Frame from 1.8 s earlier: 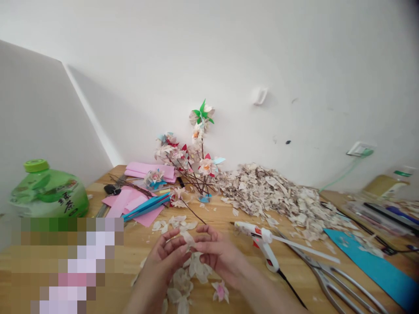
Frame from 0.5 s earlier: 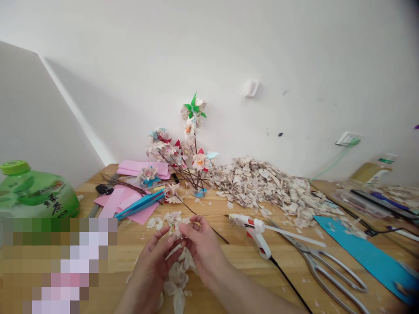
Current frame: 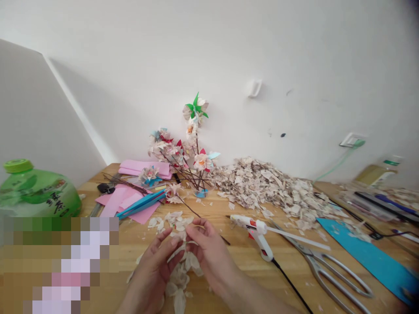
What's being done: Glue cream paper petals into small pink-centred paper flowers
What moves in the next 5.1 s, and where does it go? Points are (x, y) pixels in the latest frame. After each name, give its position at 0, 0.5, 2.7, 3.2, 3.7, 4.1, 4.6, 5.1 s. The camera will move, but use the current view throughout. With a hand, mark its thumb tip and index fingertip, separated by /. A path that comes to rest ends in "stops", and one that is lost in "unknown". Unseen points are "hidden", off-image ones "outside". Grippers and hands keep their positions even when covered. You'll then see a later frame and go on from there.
white hot glue gun: (255, 228) (255, 228) hidden hidden (250, 255) (261, 225) (264, 228) (264, 228)
small pink-centred paper flower: (216, 281) (216, 281) (216, 281) (216, 281) (216, 281) (216, 281) (216, 281) (219, 271)
cream paper petal: (183, 235) (189, 241) (197, 253) (196, 253) (195, 250) (188, 247) (188, 247) (194, 248)
left hand: (177, 238)/(171, 228) (184, 243)/(172, 232) (193, 250)/(180, 237) (195, 252)/(181, 239) (196, 254)/(184, 240) (188, 249)/(181, 238) stops
right hand: (188, 225)/(196, 222) (272, 254)/(275, 249) unknown

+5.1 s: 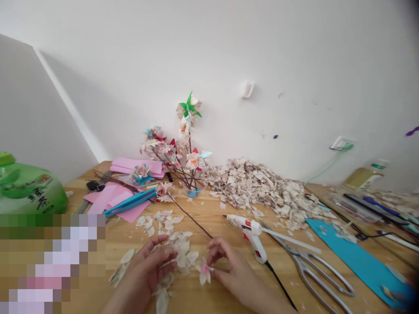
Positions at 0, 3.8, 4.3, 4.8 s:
small pink-centred paper flower: (205, 270) (213, 274) (209, 277) (211, 271)
cream paper petal: (179, 247) hidden (200, 274) (199, 272)
right hand: (212, 270)/(207, 253) (212, 272)/(222, 264) (211, 273)/(218, 268) (209, 271)/(220, 263)

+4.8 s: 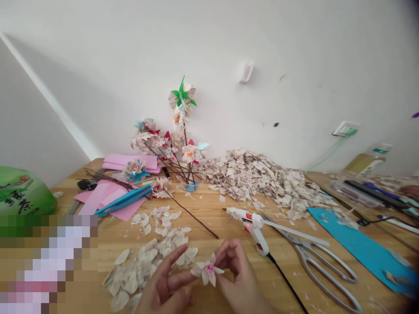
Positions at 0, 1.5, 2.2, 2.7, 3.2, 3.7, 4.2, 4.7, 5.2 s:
small pink-centred paper flower: (209, 270) (210, 261) (216, 262) (213, 265) (211, 262) (207, 266) (207, 275) (209, 261) (201, 272)
cream paper petal: (196, 271) (197, 257) (203, 261) (202, 264) (200, 266) (196, 267) (196, 274) hidden hidden
left hand: (192, 281)/(187, 245) (192, 282)/(174, 242) (176, 269)/(183, 242) (178, 254)/(183, 236) (190, 275)/(173, 238) (193, 271)/(172, 238) (194, 276)/(175, 241) (131, 232)/(117, 219) (137, 219)/(128, 220)
right hand: (209, 268)/(220, 259) (211, 265)/(224, 256) (219, 261)/(231, 258) (217, 262)/(228, 258) (205, 268)/(224, 254) (197, 276)/(218, 255) (203, 275)/(220, 262) (218, 262)/(217, 248) (216, 274)/(206, 252)

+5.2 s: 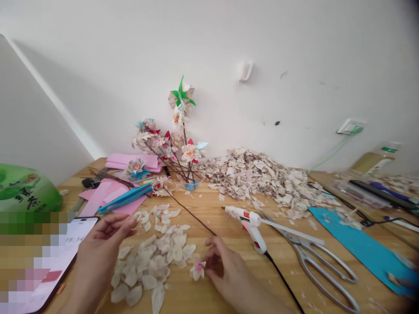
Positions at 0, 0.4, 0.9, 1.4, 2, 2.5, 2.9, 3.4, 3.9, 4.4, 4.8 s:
small pink-centred paper flower: (198, 269) (203, 284) stops
cream paper petal: hidden hidden hidden hidden hidden hidden hidden hidden hidden (161, 221) (169, 241)
left hand: (136, 216)/(128, 217) (143, 221)/(141, 215) (139, 219)/(121, 212) (129, 226)/(117, 216) (137, 225)/(138, 219) (141, 223)/(143, 219) (141, 222)/(142, 217) (147, 228)/(152, 217) (146, 229)/(150, 215) (145, 224)/(144, 214) (161, 243)/(160, 221)
right hand: (212, 270)/(203, 250) (213, 268)/(208, 249) (212, 249)/(211, 239) (161, 255)/(155, 242) (180, 238)/(167, 228) (179, 236)/(169, 227) (182, 236)/(166, 231) (175, 229)/(162, 216) (174, 231)/(165, 221) (168, 229)/(161, 213) (170, 253)/(173, 221)

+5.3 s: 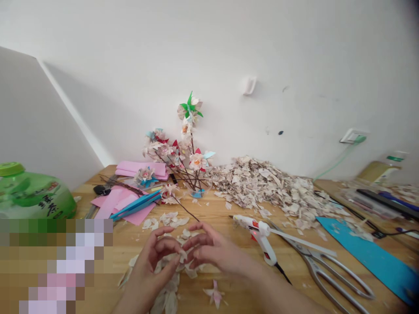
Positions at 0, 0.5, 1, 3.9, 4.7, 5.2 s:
left hand: (179, 251)/(172, 231) (177, 257)/(176, 225) (185, 255)/(174, 228) (188, 248)/(171, 237) (187, 252)/(172, 239) (180, 253)/(174, 240)

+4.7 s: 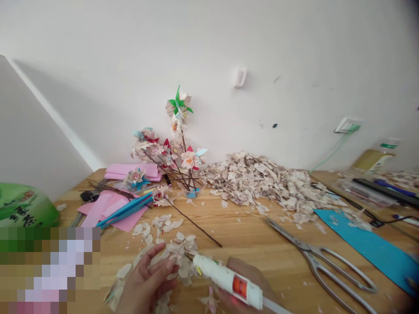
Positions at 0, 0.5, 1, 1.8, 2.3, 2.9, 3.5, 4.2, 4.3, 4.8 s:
small pink-centred paper flower: (211, 301) (211, 301) (211, 301) (218, 268) (215, 296) (217, 292) (213, 292) (212, 299) (213, 299) (211, 296)
cream paper petal: (181, 259) (177, 256) (178, 257) (178, 262) (187, 270) (198, 285) (194, 281) (201, 297) stops
left hand: (178, 259)/(163, 244) (172, 260)/(166, 245) (175, 262)/(167, 244) (179, 257)/(166, 245) (188, 270)/(166, 245) (204, 280)/(182, 258) (197, 274)/(177, 255) (201, 292)/(186, 261) (201, 294)/(186, 262) (203, 289)/(183, 259)

